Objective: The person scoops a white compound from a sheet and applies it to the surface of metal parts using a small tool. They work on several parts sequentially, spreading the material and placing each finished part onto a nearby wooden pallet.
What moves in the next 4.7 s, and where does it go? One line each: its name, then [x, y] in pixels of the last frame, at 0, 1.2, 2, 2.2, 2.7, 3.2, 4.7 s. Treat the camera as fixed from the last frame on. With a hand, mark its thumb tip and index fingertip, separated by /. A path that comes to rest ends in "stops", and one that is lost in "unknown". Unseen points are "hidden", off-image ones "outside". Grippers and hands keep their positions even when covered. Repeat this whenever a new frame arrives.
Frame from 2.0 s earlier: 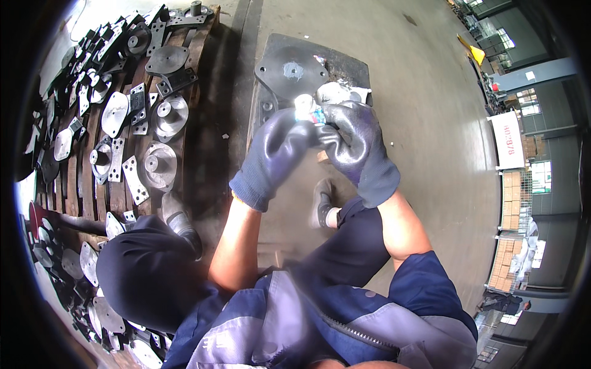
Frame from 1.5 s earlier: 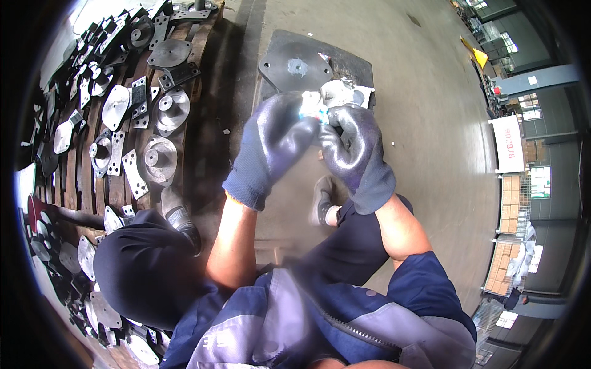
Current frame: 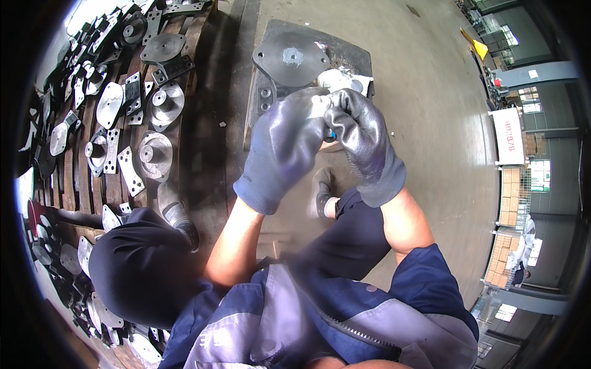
small crumpled compound tube: [320, 107] [331, 118] [357, 113] [362, 114] [358, 115] [361, 104] [364, 106]
left hand: [313, 122]/[321, 93] [304, 134]/[321, 110] [346, 127]/[347, 112] [350, 123]/[352, 117] [346, 124]/[350, 124] [360, 107]/[353, 113] [356, 114]/[349, 108]
right hand: [325, 115]/[318, 114] [332, 132]/[331, 114] [359, 126]/[362, 113] [364, 129]/[361, 118] [365, 124]/[360, 117] [366, 113]/[363, 107] [373, 109]/[367, 105]

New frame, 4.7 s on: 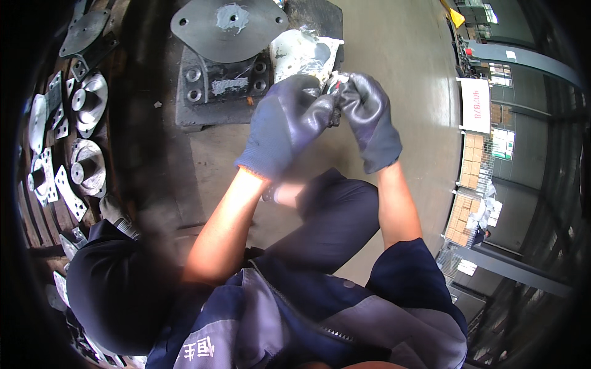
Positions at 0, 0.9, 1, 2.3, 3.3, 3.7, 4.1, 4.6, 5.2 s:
small crumpled compound tube: [334, 85] [320, 189] [321, 198] [341, 74] [345, 76] [308, 111] [294, 118] [305, 118] [299, 133]
left hand: [323, 99]/[314, 87] [301, 219]/[309, 188] [305, 225]/[307, 194] [283, 133]/[274, 133] [293, 135]/[283, 127] [296, 140]/[292, 113] [270, 137]/[277, 116] [280, 143]/[271, 114] [286, 155]/[286, 129]
right hand: [345, 88]/[338, 82] [313, 209]/[323, 184] [314, 219]/[327, 195] [349, 67]/[338, 81] [345, 79]/[344, 85] [318, 122]/[314, 103] [292, 141]/[298, 108] [317, 130]/[313, 110] [309, 149]/[308, 120]

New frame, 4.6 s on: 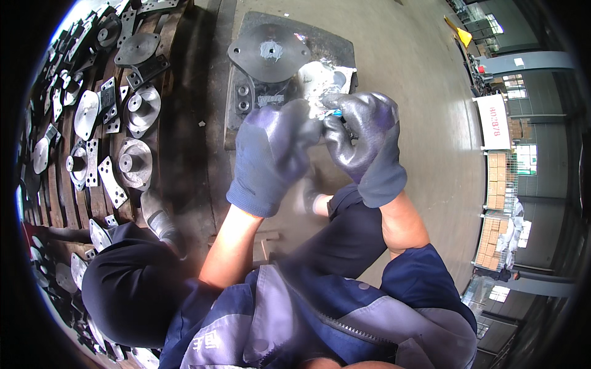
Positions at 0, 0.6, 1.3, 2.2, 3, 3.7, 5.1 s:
small crumpled compound tube: [324, 110] [321, 118] [322, 117] [330, 157] [357, 102] [354, 90] hidden
left hand: [309, 127]/[302, 108] [313, 130]/[312, 110] [303, 134]/[312, 107] [315, 170]/[321, 157] [340, 143]/[336, 144] [329, 145]/[325, 142] [306, 183]/[305, 179]
right hand: [334, 120]/[328, 103] [329, 136]/[327, 111] [317, 141]/[321, 112] [324, 177]/[336, 166] [358, 102]/[353, 109] [354, 89]/[353, 98] [229, 55]/[233, 53]

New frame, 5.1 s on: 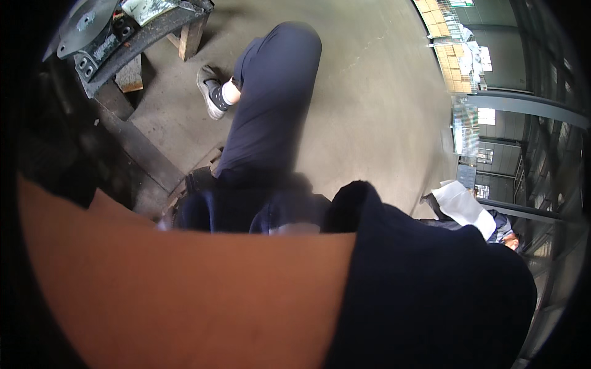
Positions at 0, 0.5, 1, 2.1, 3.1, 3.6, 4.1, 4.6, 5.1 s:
small flat metal spatula: hidden hidden hidden [193, 3] outside stops
left hand: [167, 72]/[169, 71] [159, 80]/[158, 82] [142, 71]/[140, 74] [146, 24]/[140, 24] [178, 40]/[166, 22] [178, 42]/[167, 23] stops

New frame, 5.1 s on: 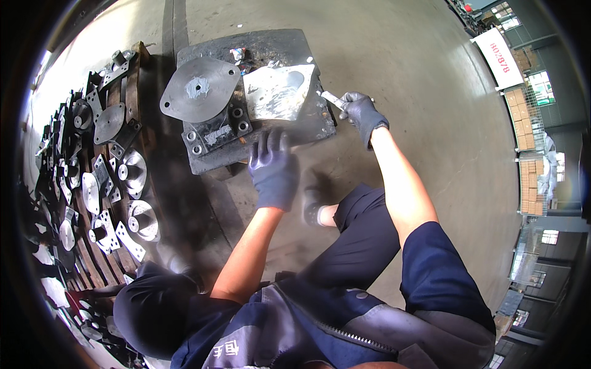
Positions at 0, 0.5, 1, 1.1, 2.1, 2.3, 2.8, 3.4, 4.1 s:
white compound mixing sheet: [278, 91] [278, 91] [278, 91] [278, 91] [278, 91] [278, 91] [278, 90] [273, 93] [286, 110]
small flat metal spatula: [334, 101] [330, 101] [345, 116] [344, 128] [336, 150] [345, 130] [335, 87] [304, 64] [333, 86]
left hand: [290, 158]/[284, 134] [290, 158]/[283, 135] [283, 159]/[281, 135] [289, 156]/[289, 132] [273, 143]/[272, 128] [264, 141]/[258, 125] [269, 111]/[249, 89] [270, 111]/[254, 97] [272, 141]/[266, 125]
right hand: [337, 105]/[333, 107] [324, 104]/[326, 108] [336, 118]/[343, 124] [340, 134]/[343, 131] [338, 148]/[335, 149] [344, 128]/[344, 134] [343, 99]/[338, 89] [312, 65]/[314, 67] [344, 82]/[340, 87]

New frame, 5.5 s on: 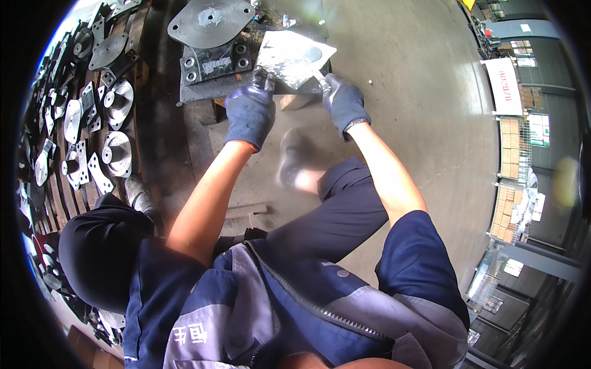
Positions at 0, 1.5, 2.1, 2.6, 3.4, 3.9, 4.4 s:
small flat metal spatula: [321, 80] [323, 74] [327, 66] [319, 73] [320, 59] [318, 66] [312, 63]
left hand: [263, 102]/[266, 79] [262, 102]/[270, 79] [264, 103]/[270, 80] [263, 101]/[271, 77] [270, 83]/[266, 83] [264, 99]/[268, 79] [263, 99]/[268, 76]
right hand: [325, 88]/[327, 86] [322, 75]/[322, 72] [324, 66]/[321, 65] [323, 78]/[322, 74] [323, 75]/[318, 70] [324, 75]/[324, 69] [318, 76]/[318, 76]

